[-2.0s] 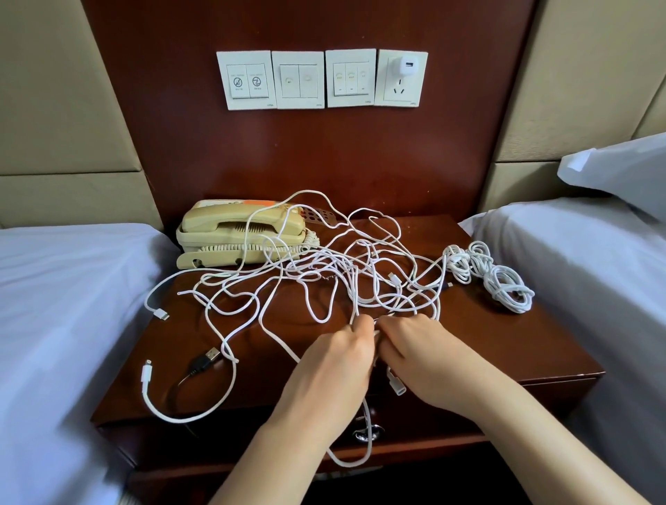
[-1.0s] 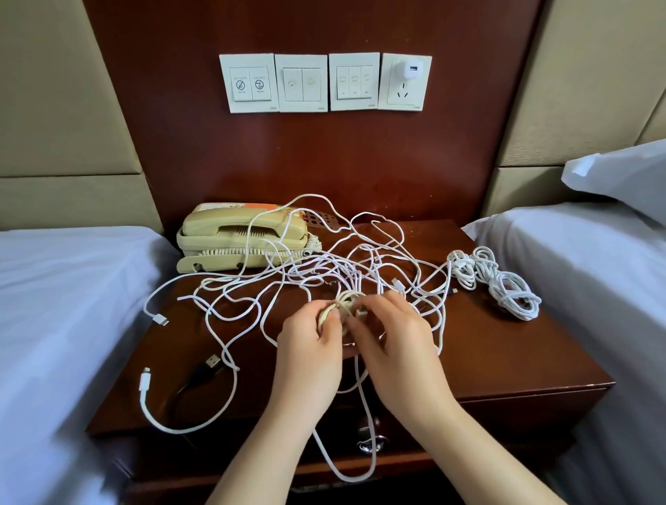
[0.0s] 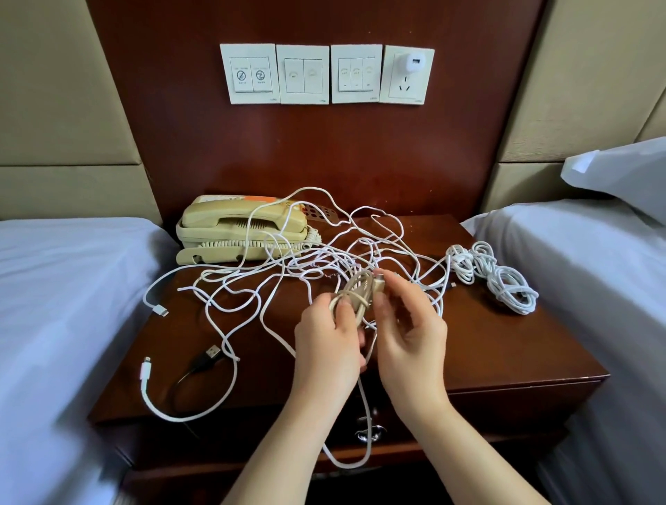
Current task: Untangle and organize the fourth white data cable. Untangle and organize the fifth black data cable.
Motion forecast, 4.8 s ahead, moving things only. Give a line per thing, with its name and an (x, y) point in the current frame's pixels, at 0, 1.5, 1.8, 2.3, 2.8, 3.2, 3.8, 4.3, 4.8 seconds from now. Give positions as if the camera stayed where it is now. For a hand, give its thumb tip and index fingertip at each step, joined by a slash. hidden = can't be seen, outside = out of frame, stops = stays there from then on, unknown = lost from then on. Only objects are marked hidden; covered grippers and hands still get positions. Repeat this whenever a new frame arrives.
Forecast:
cream-white data cable: (358, 293) (353, 311) (343, 322) (347, 321) (352, 308) (355, 302) (421, 268) (505, 265) (470, 284)
left hand: (337, 294)/(357, 309) (345, 308)/(360, 335) (334, 311)/(364, 325) (337, 308)/(358, 324) (342, 301)/(373, 304) (342, 294)/(369, 291) (417, 290)/(426, 258) (460, 315)/(448, 274) (431, 307)/(437, 271)
right hand: (377, 292)/(373, 270) (353, 311)/(353, 316) (353, 308)/(354, 326) (354, 306)/(357, 320) (362, 297)/(355, 299) (371, 295)/(360, 293) (420, 280)/(421, 269) (493, 277)/(499, 270) (465, 296)/(473, 291)

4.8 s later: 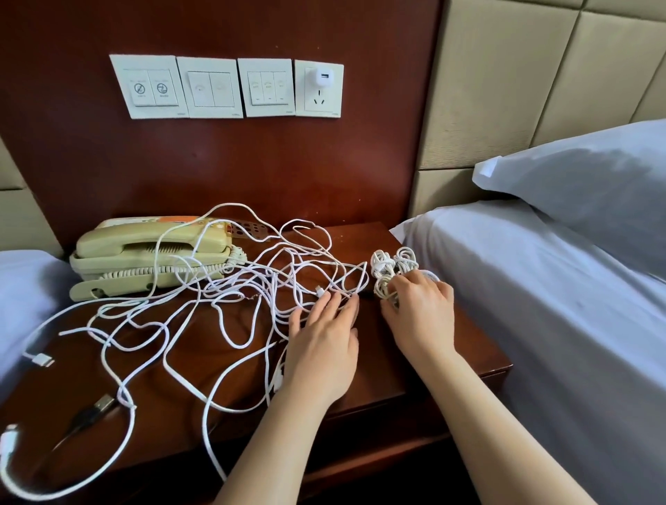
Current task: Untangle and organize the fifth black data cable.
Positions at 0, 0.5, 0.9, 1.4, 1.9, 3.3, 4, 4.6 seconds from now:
cream-white data cable: (389, 292) (386, 294) (392, 305) stops
black data cable: (71, 431) (71, 431) (71, 431) (71, 431) (164, 437) (189, 294) (164, 248) (149, 329)
left hand: (352, 319)/(357, 281) (350, 313)/(354, 283) (269, 340)/(283, 298) (130, 380)/(76, 373) (91, 343)/(88, 376) (159, 302)/(154, 349) (105, 313)/(122, 326) (121, 308)/(145, 326)
right hand: (388, 303)/(395, 297) (382, 304)/(391, 302) (280, 344)/(280, 334) (213, 371)/(217, 337) (218, 344)/(216, 327) (235, 275)/(232, 311) (273, 266)/(265, 301) (208, 321)/(227, 352)

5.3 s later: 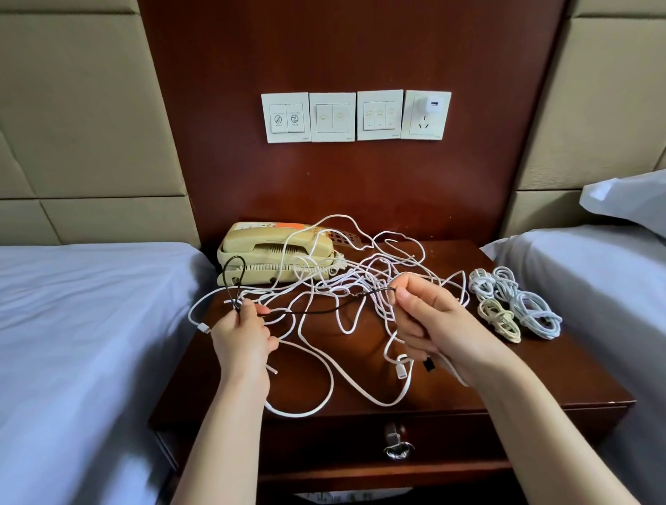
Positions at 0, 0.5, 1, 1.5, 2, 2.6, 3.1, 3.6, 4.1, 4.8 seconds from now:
black data cable: (312, 310) (297, 335) (318, 311) (321, 328) (362, 295) (347, 328) (342, 339) (367, 335) (327, 325) (355, 338)
left hand: (247, 298)/(267, 312) (277, 295)/(294, 313) (282, 299)/(300, 315) (286, 277)/(322, 285) (346, 302)/(345, 335) (339, 284)/(345, 316) (329, 303)/(348, 327) (370, 300)/(377, 347) (330, 294)/(335, 316) (351, 303)/(378, 329)
right hand: (394, 287)/(392, 304) (316, 329)/(319, 352) (361, 280)/(353, 293) (440, 308)/(415, 306) (384, 288)/(377, 308) (351, 337)/(354, 361) (350, 327)/(350, 349) (370, 301)/(373, 322) (339, 355)/(339, 380) (357, 315)/(360, 334)

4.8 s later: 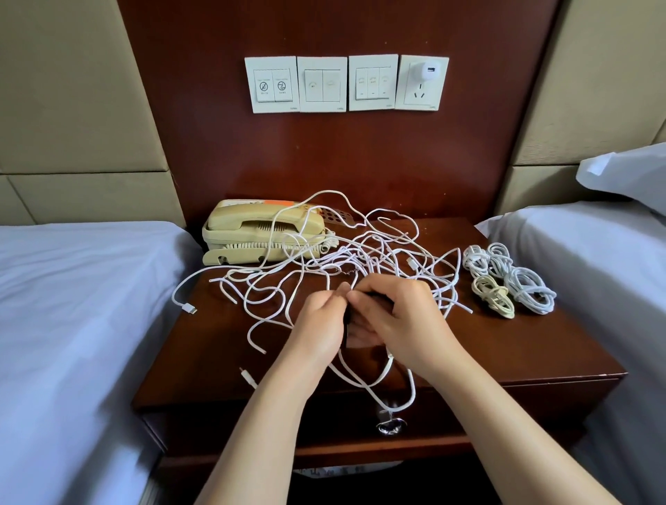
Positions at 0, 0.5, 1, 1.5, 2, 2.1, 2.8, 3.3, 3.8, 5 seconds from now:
black data cable: (347, 315) (358, 325) (326, 303) (318, 323) (342, 317) (345, 318) (355, 322) (350, 294) (341, 291) (383, 326)
left hand: (343, 280)/(371, 306) (374, 289)/(379, 339) (334, 267)/(342, 296) (296, 271)/(324, 286) (359, 288)/(347, 324) (365, 290)/(351, 326) (342, 284)/(356, 306) (319, 264)/(349, 301) (312, 262)/(313, 303) (369, 302)/(358, 333)
right hand: (349, 291)/(352, 311) (363, 277)/(374, 301) (346, 319)/(349, 339) (330, 334)/(347, 348) (359, 287)/(351, 320) (361, 286)/(363, 323) (361, 284)/(365, 316) (368, 274)/(367, 308) (361, 292)/(356, 309) (380, 298)/(380, 318)

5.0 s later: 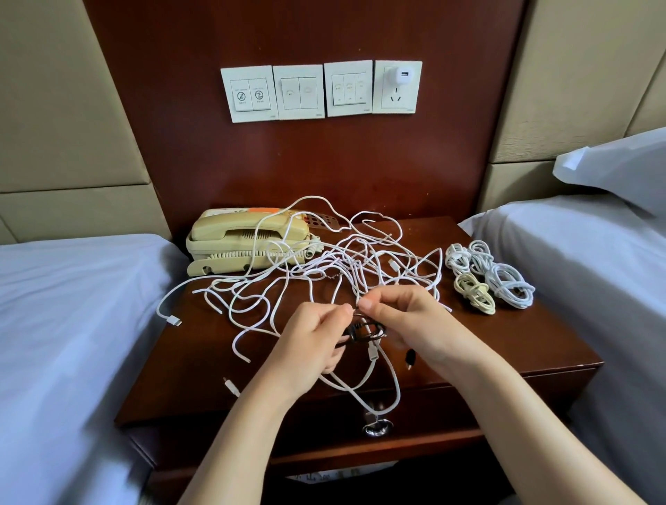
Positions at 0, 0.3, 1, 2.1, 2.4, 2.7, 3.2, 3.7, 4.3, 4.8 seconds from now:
black data cable: (362, 329) (329, 311) (356, 329) (343, 298) (352, 297) (355, 299) (349, 307) (343, 327) (330, 346) (336, 321)
left hand: (348, 305)/(336, 337) (307, 286)/(299, 318) (348, 300)/(334, 335) (335, 296)/(350, 315) (348, 299)/(356, 312) (352, 298)/(358, 318) (347, 302)/(357, 329) (335, 311)/(349, 334) (328, 322)/(339, 341) (332, 304)/(342, 320)
right hand: (359, 301)/(358, 321) (333, 332)/(330, 349) (353, 302)/(364, 325) (360, 294)/(350, 296) (368, 290)/(366, 298) (367, 286)/(363, 278) (363, 300)/(346, 296) (351, 325)/(342, 325) (336, 348)/(320, 323) (344, 315)/(344, 322)

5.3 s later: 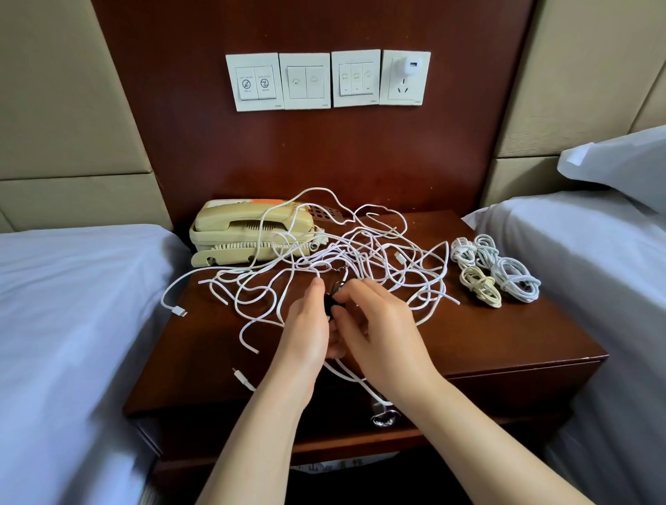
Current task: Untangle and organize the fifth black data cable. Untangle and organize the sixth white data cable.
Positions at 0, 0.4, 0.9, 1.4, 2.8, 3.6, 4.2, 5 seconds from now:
black data cable: (332, 302) (346, 296) (407, 286) (482, 298) (533, 312) stops
white data cable: (342, 375) (342, 375) (342, 375) (342, 375) (342, 375) (342, 375) (292, 287) (322, 274)
left hand: (324, 280)/(346, 300) (328, 282)/(349, 294) (395, 275)/(406, 286) (467, 292)/(470, 286) (496, 301)/(509, 303) (305, 329)/(300, 310) (277, 297)/(273, 300) (313, 287)/(310, 298)
right hand: (336, 308)/(334, 305) (353, 297)/(351, 282) (411, 288)/(404, 271) (477, 305)/(475, 290) (505, 304)/(499, 295) (318, 365)/(314, 326) (335, 282)/(330, 288) (347, 263)/(346, 289)

